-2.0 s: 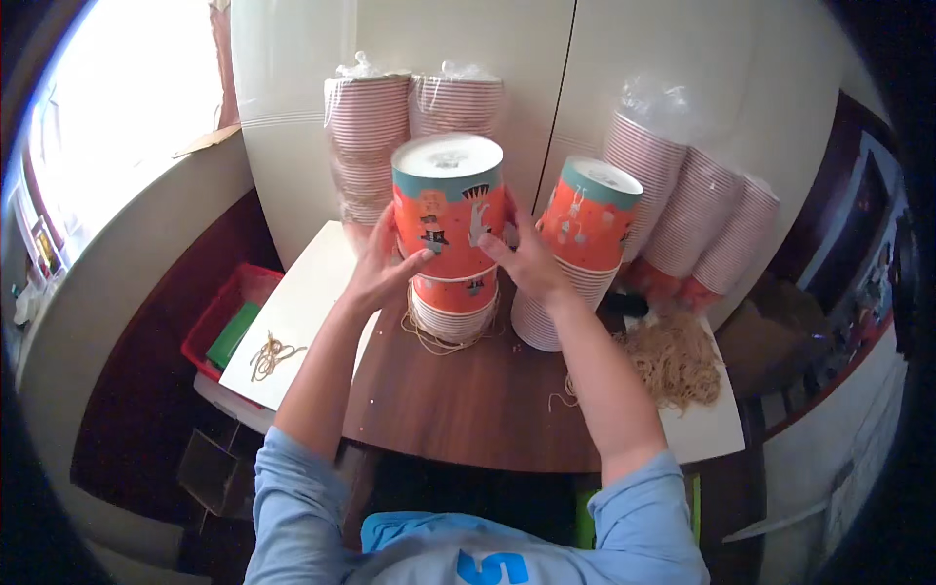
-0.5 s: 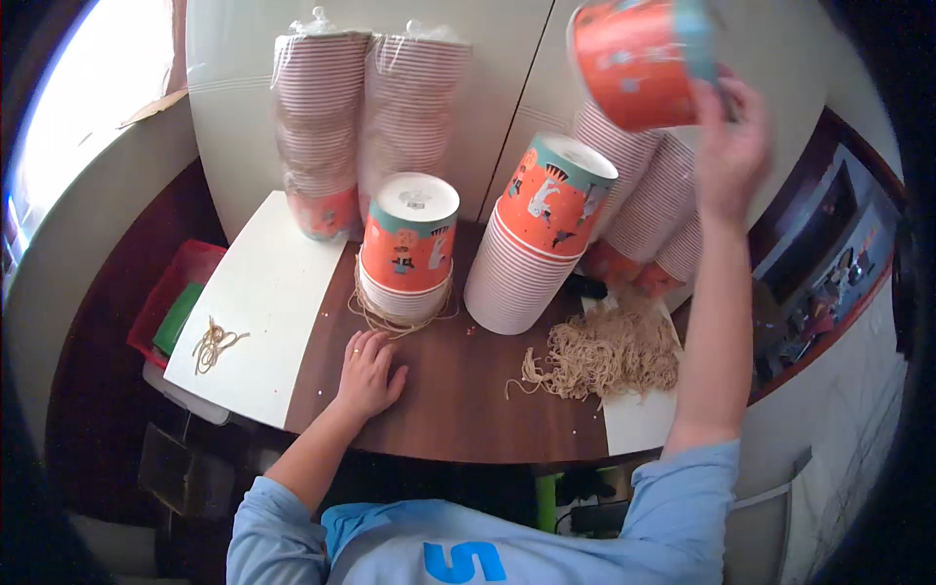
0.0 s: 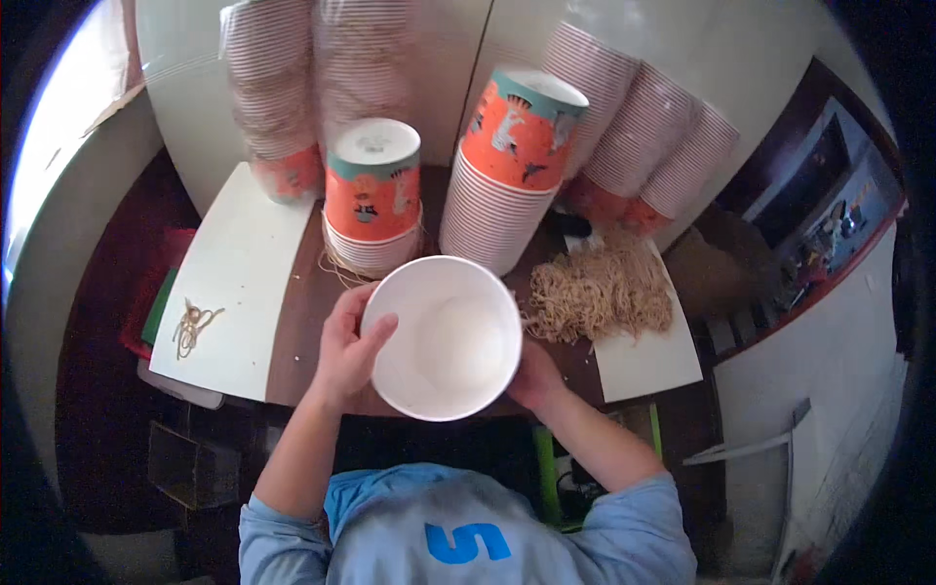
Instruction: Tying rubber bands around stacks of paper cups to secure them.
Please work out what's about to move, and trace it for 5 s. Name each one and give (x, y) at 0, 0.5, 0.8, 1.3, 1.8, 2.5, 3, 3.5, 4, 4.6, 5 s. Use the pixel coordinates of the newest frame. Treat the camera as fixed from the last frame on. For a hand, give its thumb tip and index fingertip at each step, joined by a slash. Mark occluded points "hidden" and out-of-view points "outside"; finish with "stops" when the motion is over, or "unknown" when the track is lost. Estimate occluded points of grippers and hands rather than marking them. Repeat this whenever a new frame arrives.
orange and teal paper bucket: (442, 338) (420, 340) stops
strand of tan twine: hidden hidden hidden (522, 394) (485, 426) (445, 440) (440, 451) (449, 436) (453, 430) (460, 427) (485, 405)
left hand: (388, 315)/(385, 286) (352, 322)/(351, 295) (428, 446)/(433, 434) (477, 442)/(479, 448) (408, 501)/(413, 506) (386, 483)/(397, 491) (400, 505)/(408, 509) (405, 480)/(415, 487) (408, 467)/(423, 475) (417, 483)/(415, 475) (398, 453)/(399, 443)
right hand: (507, 332)/(488, 330) (495, 336)/(494, 327) (501, 367)/(503, 361) (494, 437)/(495, 428) (561, 332)/(559, 324) (403, 490)/(383, 472) (411, 502)/(409, 495) (420, 475)/(417, 471) (430, 467)/(427, 463) (431, 473)/(432, 469) (449, 462)/(452, 455)

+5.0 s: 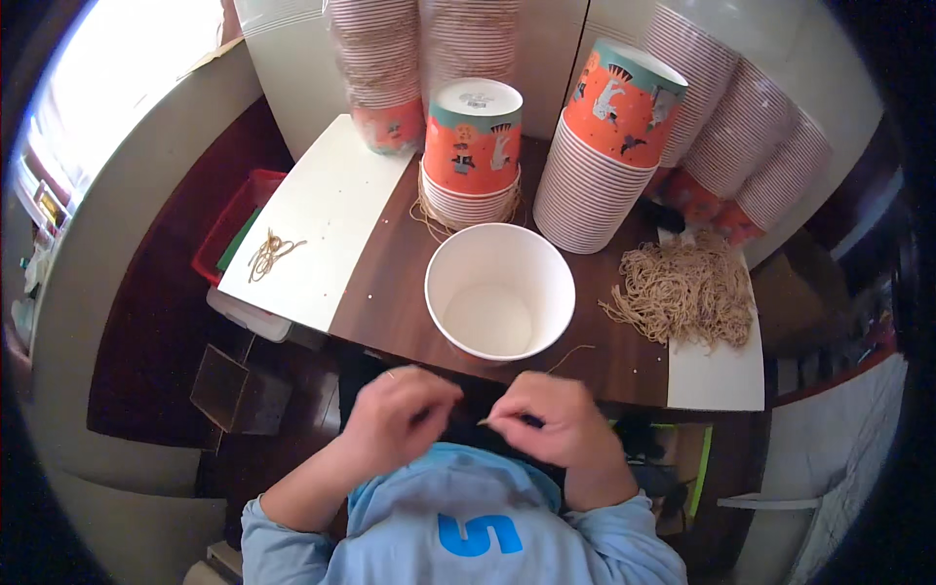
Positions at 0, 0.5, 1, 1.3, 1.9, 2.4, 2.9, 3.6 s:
orange and teal paper bucket: (499, 292) (503, 314) (513, 320) (509, 321) (509, 319) (514, 325) (464, 259) (452, 263)
strand of tan twine: (550, 371) (552, 271) (554, 291) (556, 292) (557, 286) (592, 322) (472, 337) (460, 342)
left hand: (447, 405)/(452, 394) (461, 259)/(462, 242) (426, 324)/(432, 312) (429, 332)/(432, 317) (432, 331)/(432, 317) (406, 353)/(413, 360) (451, 365)/(454, 368) (453, 380)/(450, 369)
right hand: (498, 424)/(503, 418) (529, 268)/(532, 260) (461, 319)/(462, 317) (460, 320)/(463, 318) (450, 319)/(453, 318) (537, 418)/(520, 390) (455, 388)/(446, 381) (457, 366)/(460, 360)

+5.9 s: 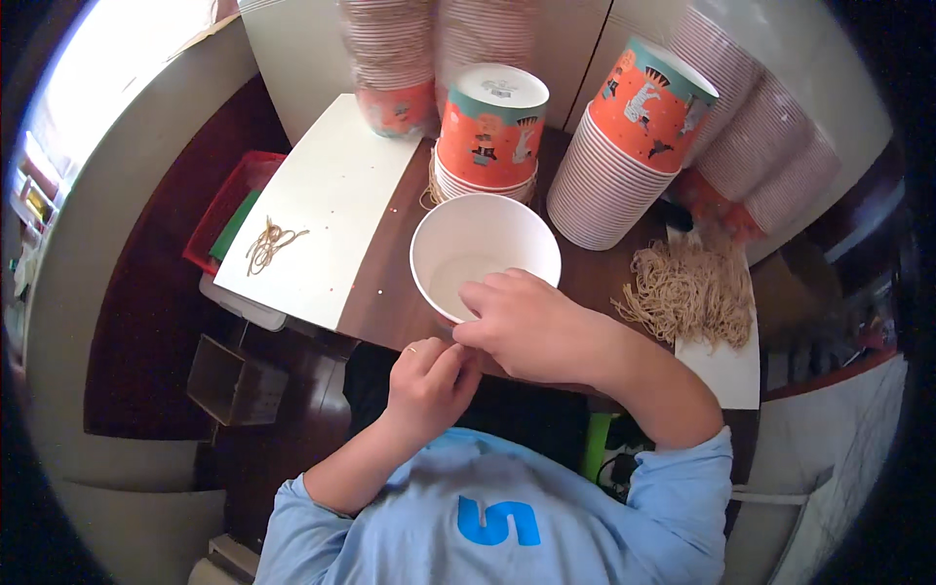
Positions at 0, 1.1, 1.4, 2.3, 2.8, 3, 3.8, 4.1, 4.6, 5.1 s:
orange and teal paper bucket: (484, 262) (478, 260) (477, 259) (485, 266) (478, 266) (470, 267) stops
strand of tan twine: (459, 344) (461, 344) (470, 343) (487, 352) (474, 349) (470, 348) (467, 344) stops
left hand: (469, 359)/(469, 352) (469, 352)/(461, 348) (475, 351)/(468, 347) (482, 361)/(477, 357) (474, 363)/(470, 358) (470, 363)/(468, 358) (460, 351)/(452, 347) (459, 357)/(468, 342) (459, 362)/(460, 352) (447, 349)/(445, 339)
right hand: (483, 348)/(477, 334) (475, 347)/(479, 334) (488, 340)/(489, 331) (515, 367)/(514, 353) (484, 363)/(476, 348) (479, 356)/(470, 348) (485, 341)/(474, 339) (484, 342)/(471, 339) (474, 340)/(459, 335) (472, 341)/(471, 335)

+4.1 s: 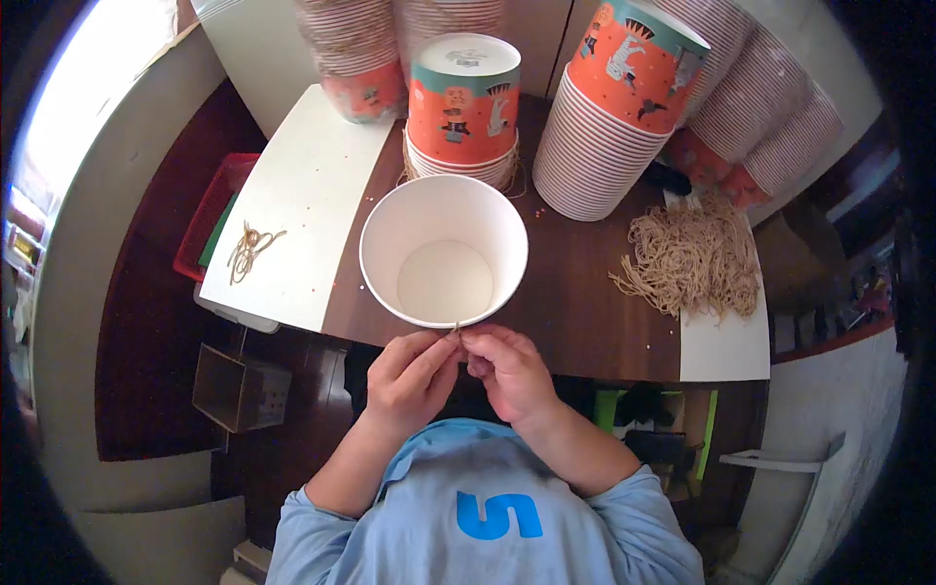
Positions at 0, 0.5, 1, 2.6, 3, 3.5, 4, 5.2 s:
orange and teal paper bucket: (443, 252) (444, 248) (445, 249) (531, 272) (556, 258) stops
strand of tan twine: (456, 332) (449, 332) (451, 331) (484, 348) (515, 344) (494, 360) (561, 336) (588, 339)
left hand: (447, 352)/(453, 337) (446, 357)/(445, 347) (433, 345)/(430, 335) (369, 377)/(374, 389) (424, 365)/(436, 391) (434, 362)/(463, 392) (467, 401)/(478, 421) (483, 399)/(501, 392)
right hand: (472, 334)/(458, 332) (461, 334)/(444, 329) (458, 334)/(458, 327) (612, 319)/(608, 311) (554, 353)/(559, 263) (522, 351)/(521, 353) (476, 442)/(460, 353) (518, 399)/(520, 389)

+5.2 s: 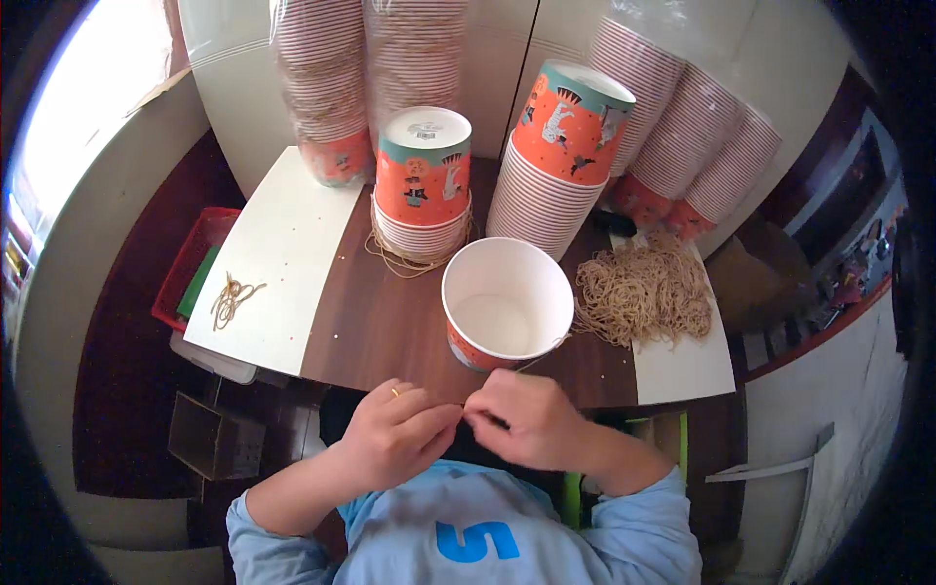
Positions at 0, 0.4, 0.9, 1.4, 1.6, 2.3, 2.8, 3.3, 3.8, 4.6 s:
orange and teal paper bucket: (506, 303) (501, 313) (475, 359) (471, 371) (470, 374) (475, 388) (493, 363) (491, 359) (496, 358) (496, 350)
strand of tan twine: (529, 364) (555, 334) (521, 378) (516, 400) (514, 396) (516, 404) (539, 383) (522, 375) (516, 374) (514, 375)
left hand: (443, 423)/(458, 413) (436, 294)/(442, 276) (417, 323)/(436, 308) (419, 336)/(439, 313) (428, 337)/(451, 309) (450, 326)/(444, 328) (445, 326)/(438, 317) (438, 319)/(422, 315) (440, 318)/(421, 320) (411, 313)/(409, 311)
right hand: (474, 420)/(474, 410) (534, 283)/(536, 281) (531, 336)/(533, 330) (532, 350)/(536, 347) (531, 351)/(532, 346) (521, 351)/(524, 345) (517, 318)/(517, 312) (507, 308)/(508, 307) (505, 307)/(507, 302) (465, 325)/(467, 320)

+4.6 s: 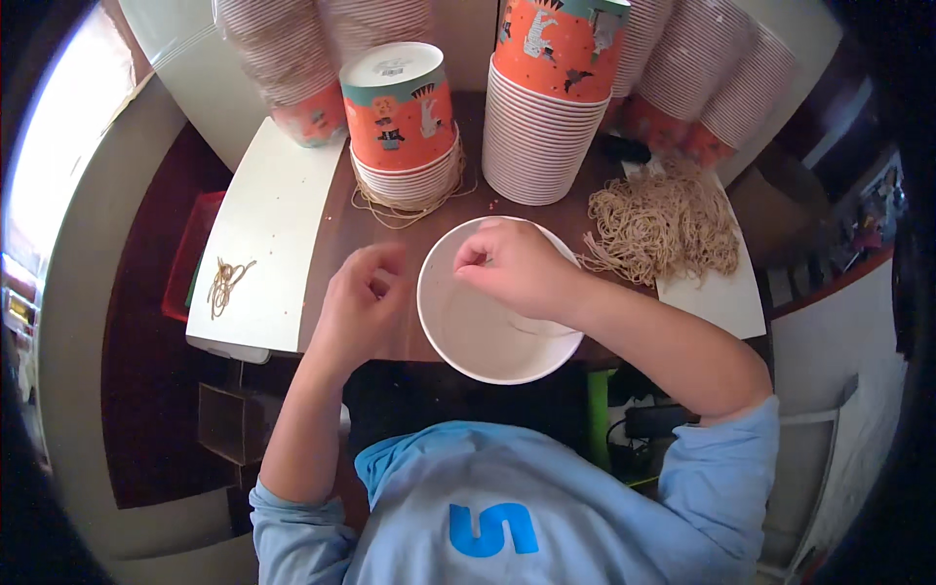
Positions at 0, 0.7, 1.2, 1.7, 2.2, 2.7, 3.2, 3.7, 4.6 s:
orange and teal paper bucket: (500, 301) (501, 300) (503, 299) (481, 240) (470, 247) (464, 262) (469, 258) (422, 242) (376, 258)
strand of tan twine: (524, 329) (513, 326) (512, 325) (451, 273) (425, 282) (423, 286) (427, 310) (426, 316) (392, 295)
left hand: (400, 268)/(399, 265) (413, 272)/(423, 261) (417, 277)/(428, 259) (423, 294)/(422, 293) (407, 288)/(418, 290) (409, 311)/(418, 309) (411, 332)/(409, 322) (417, 339)/(413, 332) (417, 351)/(409, 337)
right hand: (463, 275)/(465, 269) (451, 262)/(452, 265) (448, 264)/(450, 266) (453, 275)/(452, 269) (461, 303)/(461, 294) (446, 281)/(449, 269) (445, 343)/(450, 336) (439, 329)/(436, 316) (432, 328)/(417, 333)

